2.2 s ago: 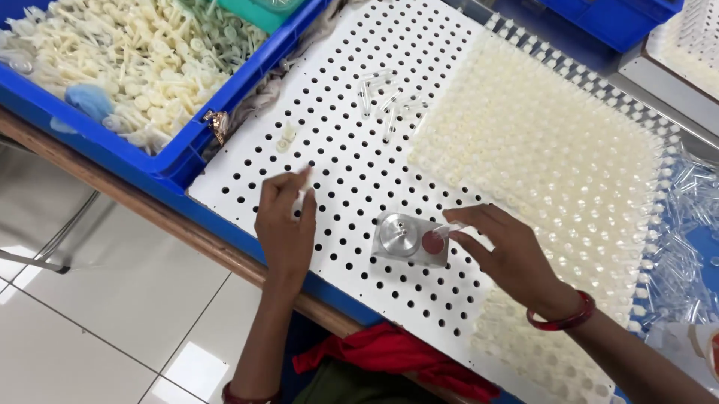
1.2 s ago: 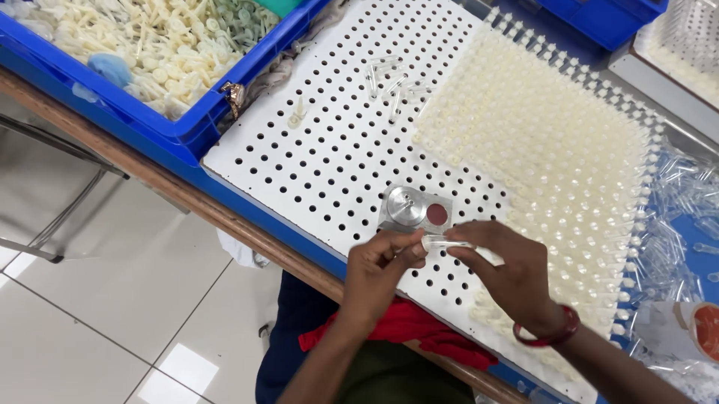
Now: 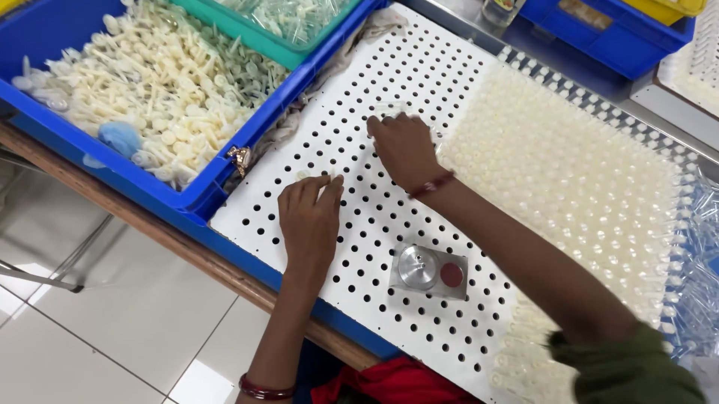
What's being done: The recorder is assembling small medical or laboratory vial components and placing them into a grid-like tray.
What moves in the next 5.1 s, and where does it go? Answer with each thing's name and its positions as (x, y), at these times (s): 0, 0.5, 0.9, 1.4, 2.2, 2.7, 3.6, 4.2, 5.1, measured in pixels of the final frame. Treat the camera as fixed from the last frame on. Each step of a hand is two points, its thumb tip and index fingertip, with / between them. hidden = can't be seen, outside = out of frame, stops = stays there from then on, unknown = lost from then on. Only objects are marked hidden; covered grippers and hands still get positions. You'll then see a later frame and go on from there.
clear vial tube: hidden (471, 273) (468, 282) (480, 306) hidden hidden hidden hidden hidden
white plastic cap: (329, 177) (376, 246) (412, 302) (457, 308) hidden hidden hidden hidden hidden
clear vial tube: hidden hidden hidden hidden hidden hidden (484, 297) (471, 345) (525, 254)
white plastic cap: (302, 175) (302, 175) (302, 175) (302, 175) (323, 190) (335, 199) (434, 318) (450, 346) hidden
left hand: (339, 190)/(337, 175) (367, 253)/(372, 242) (404, 309)/(406, 295) (450, 319)/(458, 303) (313, 193)/(314, 167) (346, 201)/(327, 186) (426, 345)/(434, 326) (445, 346)/(458, 329) (233, 161)/(224, 134)
right hand: (384, 143)/(381, 131) (483, 287)/(475, 261) (477, 299)/(474, 277) (487, 314)/(478, 296) (493, 242)/(505, 218) (401, 124)/(403, 116) (492, 315)/(491, 291) (482, 356)/(485, 338) (526, 264)/(532, 251)

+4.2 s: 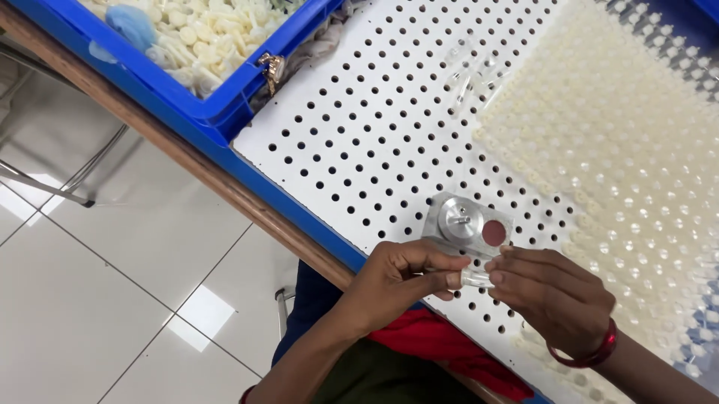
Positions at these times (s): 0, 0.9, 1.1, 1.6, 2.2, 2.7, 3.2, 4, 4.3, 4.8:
handful of white plastic caps: hidden (204, 37) (129, 1) outside (310, 56) stops
clear vial tube: (481, 278) (544, 188) (564, 176) (594, 183) hidden hidden hidden hidden hidden hidden
clear vial tube: hidden hidden hidden hidden hidden (420, 45) (512, 186) (488, 218) (490, 237) (507, 221)
white plastic cap: hidden hidden hidden hidden hidden (349, 136) (355, 159) (419, 243) (462, 232) (476, 226)
left hand: (452, 278)/(466, 262) (215, 64)/(202, 25) (165, 10)/outside (328, 3)/outside (324, 81)/(308, 41) (340, 91)/(312, 53) (341, 172)/(356, 144) (410, 257)/(414, 244) (451, 246)/(458, 221) (453, 244)/(462, 216)
right hand: (491, 289)/(498, 271) (544, 200)/(552, 187) (556, 186)/(568, 172) (584, 189)/(600, 179) (551, 199)/(561, 179) (421, 44)/(417, 31) (506, 199)/(511, 177) (496, 236)/(490, 210) (502, 240)/(487, 224) (513, 229)/(509, 212)

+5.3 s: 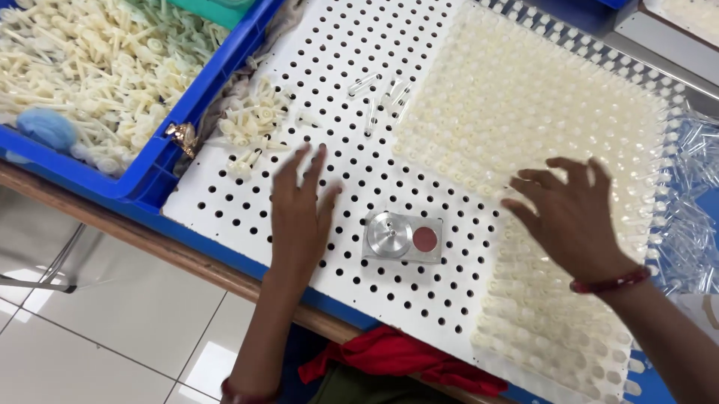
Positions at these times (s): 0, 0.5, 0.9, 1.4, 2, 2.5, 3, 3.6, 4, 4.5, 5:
metal jig with red pad: (403, 237) (365, 227) stops
clear vial tube: (362, 84) (362, 84) (347, 80) (391, 227) (418, 257) hidden hidden hidden hidden hidden hidden
white plastic cap: (306, 120) (291, 131) (279, 139) (296, 246) (380, 266) hidden hidden hidden hidden hidden hidden
clear vial tube: hidden hidden hidden hidden hidden hidden (361, 128) (404, 234) (423, 257) hidden hidden
white plastic cap: hidden hidden hidden hidden hidden hidden hidden (344, 249) (389, 267) hidden hidden
left hand: (340, 191)/(320, 154) (307, 143)/(310, 110) (286, 170)/(300, 141) (303, 267)/(305, 249) (387, 273)/(388, 251) (299, 186)/(302, 142) (291, 187)/(299, 168) (342, 271)/(343, 257) (386, 283)/(386, 261) (288, 192)/(278, 163) (255, 201)/(253, 158)
right hand: (512, 206)/(517, 190) (390, 259)/(388, 183) (366, 87)/(355, 82) (403, 240)/(399, 220) (433, 250)/(435, 235) (404, 176)/(411, 163) (362, 132)/(362, 121) (413, 250)/(400, 227) (431, 267)/(425, 251) (431, 188)/(437, 170) (397, 82)/(391, 77)

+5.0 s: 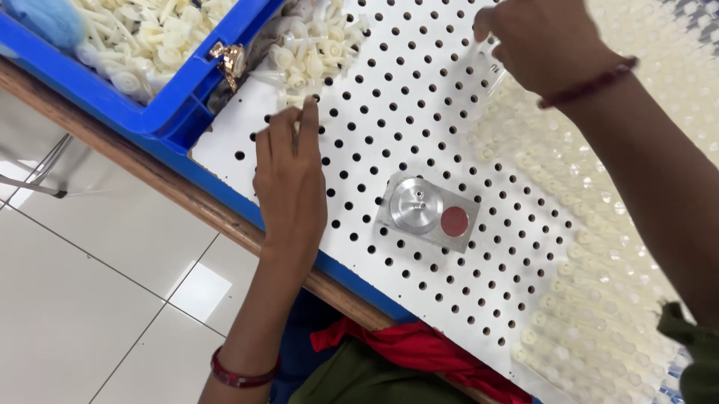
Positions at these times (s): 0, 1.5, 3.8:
clear vial tube: (485, 47) (521, 265) hidden
white plastic cap: (299, 101) (464, 277) hidden
left hand: (301, 160)/(310, 108) (454, 292)/(459, 271) outside/(463, 371)
right hand: (491, 45)/(486, 38) (525, 279)/(517, 256) (631, 311)/(608, 269)

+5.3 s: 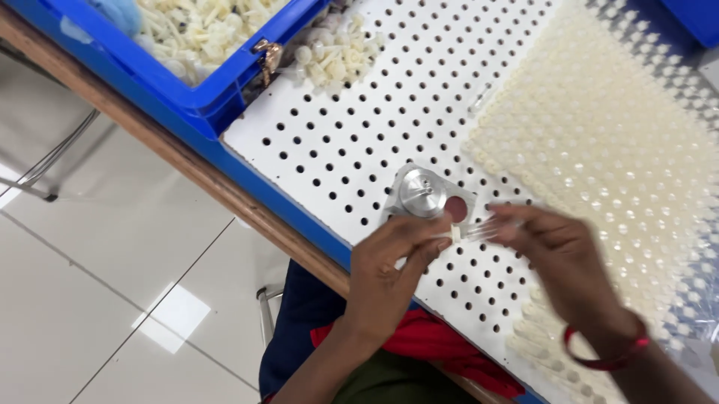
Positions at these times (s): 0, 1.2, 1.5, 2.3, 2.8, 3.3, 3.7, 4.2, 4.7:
clear vial tube: (479, 98) (479, 98) (463, 77) (470, 207) (490, 251) (534, 197) hidden hidden hidden
white plastic cap: hidden hidden hidden (420, 228) (453, 240) hidden hidden hidden hidden
left hand: (445, 248)/(449, 223) (321, 129)/(333, 91) (323, 129)/(336, 97) (415, 244)/(419, 230) (442, 254)/(448, 235) (402, 200)/(408, 175) (361, 157)/(359, 126) outside outside
right hand: (502, 234)/(491, 218) (479, 132)/(481, 118) (461, 96)/(460, 76) (473, 230)/(466, 199) (478, 257)/(483, 239) (524, 210)/(533, 198) (526, 212)/(542, 182) (535, 216)/(543, 201) (537, 196)/(539, 190)

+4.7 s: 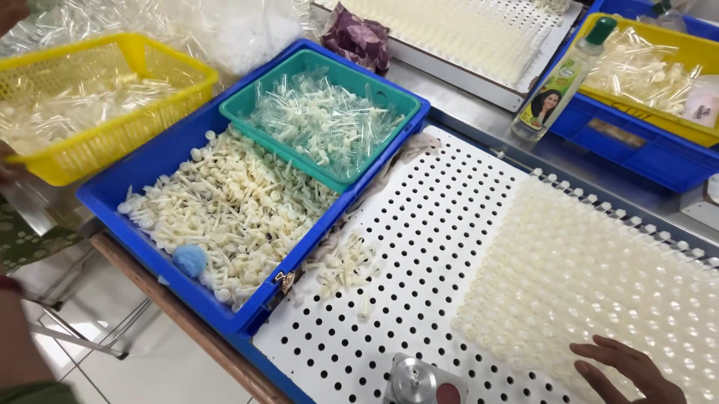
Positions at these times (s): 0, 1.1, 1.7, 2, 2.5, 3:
yellow plastic basket: (95, 103) hidden (555, 149) (550, 157) (555, 162) hidden
left hand: (14, 145)/(26, 151) (382, 255)/(374, 236) (362, 268)/(375, 251) (365, 282)/(371, 264) (376, 278)/(371, 264) (391, 295)/(382, 271)

